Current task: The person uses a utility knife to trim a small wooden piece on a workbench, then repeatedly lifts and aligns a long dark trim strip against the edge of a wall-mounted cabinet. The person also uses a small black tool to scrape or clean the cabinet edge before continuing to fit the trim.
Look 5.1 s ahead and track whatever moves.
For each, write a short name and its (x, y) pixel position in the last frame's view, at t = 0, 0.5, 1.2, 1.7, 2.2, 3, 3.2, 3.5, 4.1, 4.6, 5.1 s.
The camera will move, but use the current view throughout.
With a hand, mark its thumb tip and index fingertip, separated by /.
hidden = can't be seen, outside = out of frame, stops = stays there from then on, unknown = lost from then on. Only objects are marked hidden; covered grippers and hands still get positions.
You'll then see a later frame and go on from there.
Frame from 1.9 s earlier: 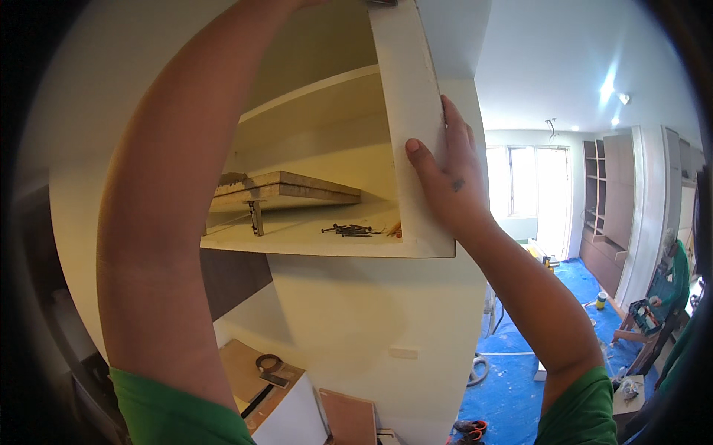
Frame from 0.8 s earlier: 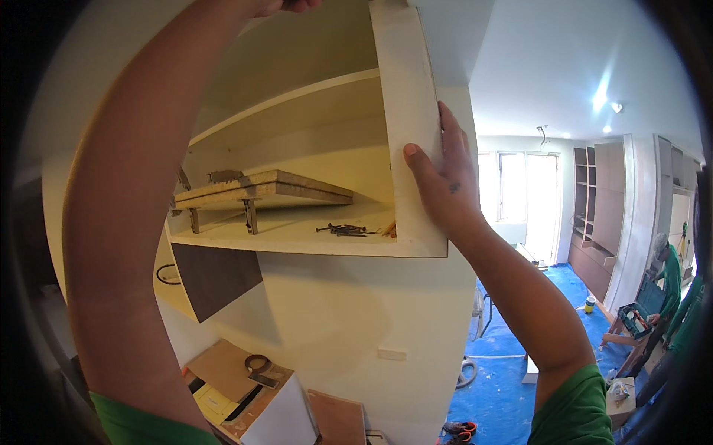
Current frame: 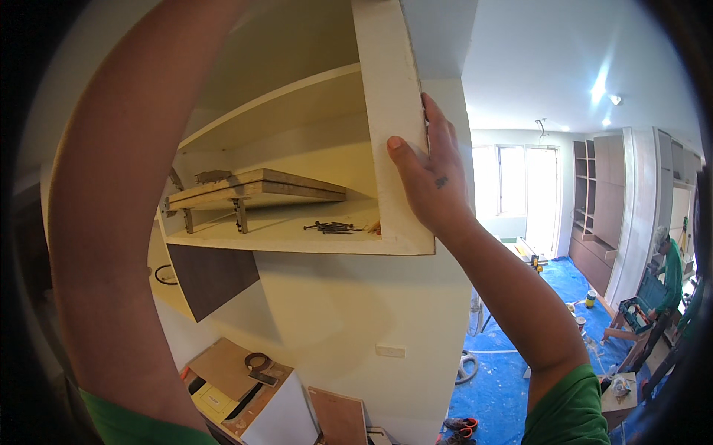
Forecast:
black MaxSell scraper blade: hidden hidden hidden hidden hidden (280, 4) outside outside outside outside outside

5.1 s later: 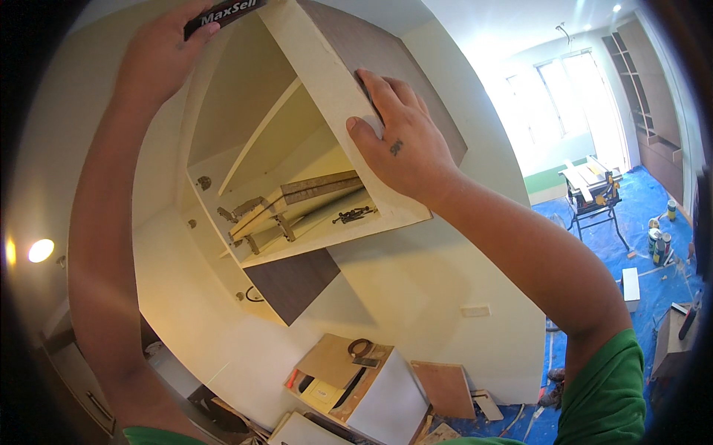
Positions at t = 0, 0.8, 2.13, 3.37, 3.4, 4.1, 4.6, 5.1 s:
black MaxSell scraper blade: (225, 13) (230, 12) (243, 2) outside outside (269, 17) (332, 93) (388, 62)
left hand: (206, 28)/(200, 14) (216, 13)/(200, 20) outside outside outside (253, 24)/(238, 18) (316, 130)/(296, 143) (391, 124)/(383, 130)
right hand: (360, 121)/(370, 74) (359, 120)/(369, 75) (361, 120)/(370, 75) (361, 120)/(369, 75) (361, 120)/(369, 75) (360, 122)/(370, 77) (479, 216)/(479, 197) (381, 50)/(383, 64)

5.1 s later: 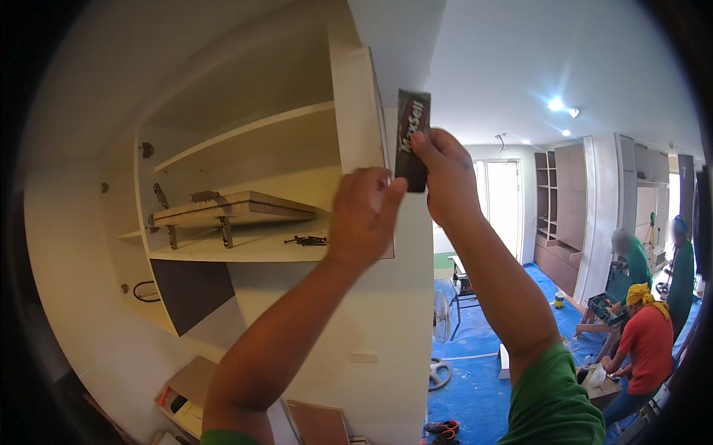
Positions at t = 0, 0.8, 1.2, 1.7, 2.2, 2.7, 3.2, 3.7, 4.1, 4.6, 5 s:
black MaxSell scraper blade: (412, 141) (381, 85) (384, 82) (405, 118) (377, 95) (353, 19) (368, 26) (366, 30) stops
left hand: (398, 183)/(382, 184) (324, 203)/(316, 196) (324, 204)/(315, 196) (327, 205)/(313, 186) (329, 210)/(312, 180) (335, 213)/(320, 184) (335, 214)/(322, 185) (334, 217)/(320, 187) (336, 219)/(322, 186) (339, 221)/(325, 188) (340, 222)/(328, 190)
right hand: (415, 132)/(407, 140) (381, 63)/(383, 76) (383, 56)/(383, 70) (399, 90)/(399, 106) (367, 112)/(384, 98) (362, 5)/(363, 3) (373, 11)/(378, 8) (368, 18)/(374, 7) (364, 27)/(368, 12) (364, 31)/(366, 13) (371, 21)/(375, 11)

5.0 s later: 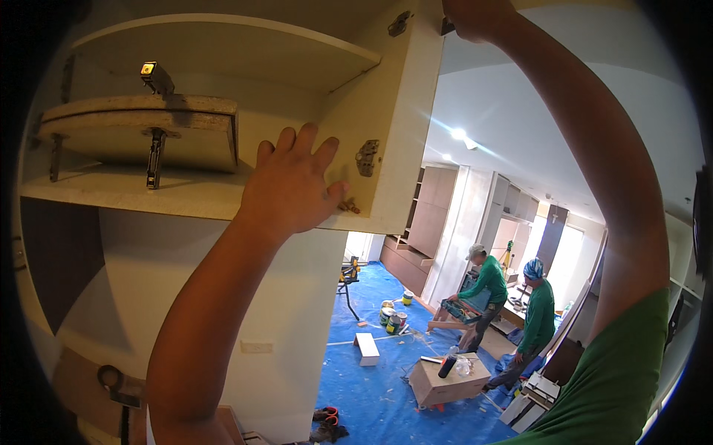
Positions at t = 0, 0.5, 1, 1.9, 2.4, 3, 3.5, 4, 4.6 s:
black MaxSell scraper blade: (449, 26) (446, 27) (458, 9) (459, 22) (460, 29) (458, 26) (474, 73) (435, 62) (429, 50)
left hand: (338, 184)/(328, 142) (335, 185)/(325, 143) (333, 187)/(325, 144) (325, 187)/(312, 147) (328, 186)/(313, 146) (327, 186)/(314, 146) (327, 189)/(312, 149) (324, 187)/(309, 149) (322, 188)/(307, 148)
right hand: (467, 25)/(470, 19) (462, 26)/(468, 17) (478, 21)/(469, 6) (488, 56)/(486, 55) (482, 36)/(481, 38) (483, 38)/(482, 39) (477, 90)/(476, 80) (422, 77)/(436, 62) (417, 57)/(428, 52)

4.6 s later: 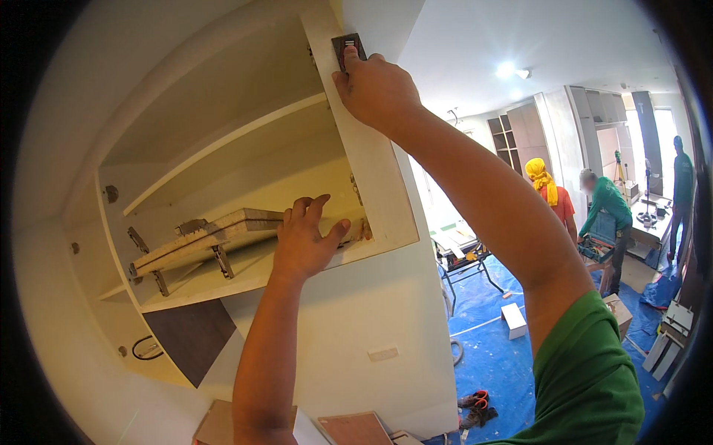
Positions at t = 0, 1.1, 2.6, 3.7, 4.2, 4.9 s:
black MaxSell scraper blade: (351, 56) (504, 374) hidden (410, 152) (383, 71) outside
left hand: (344, 224)/(323, 197) (334, 36)/(339, 40) (351, 60)/(349, 68) (410, 280)/(400, 273) (360, 236)/(329, 209) (361, 259)/(342, 211)
right hand: (342, 74)/(356, 54) (508, 380)/(504, 375) (515, 431)/(514, 430) (431, 170)/(416, 159) outside outside

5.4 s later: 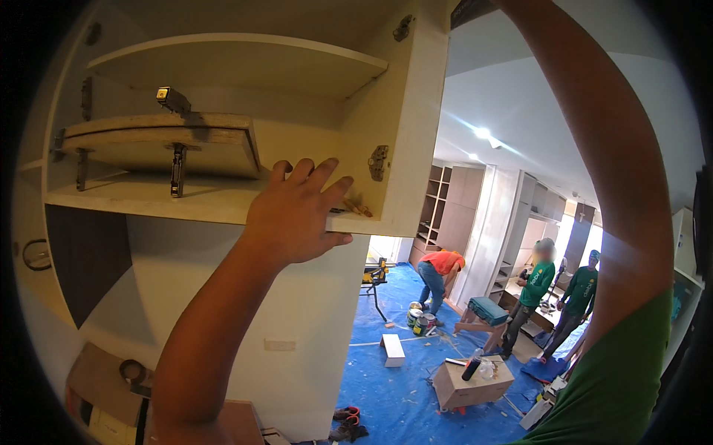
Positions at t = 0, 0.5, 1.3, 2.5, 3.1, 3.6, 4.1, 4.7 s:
left hand: (344, 236)/(344, 179) (343, 236)/(343, 179) (343, 237)/(343, 180) (342, 239)/(342, 183) (342, 239)/(341, 188) (342, 239)/(339, 188) (341, 240)/(336, 199) (341, 241)/(332, 199)

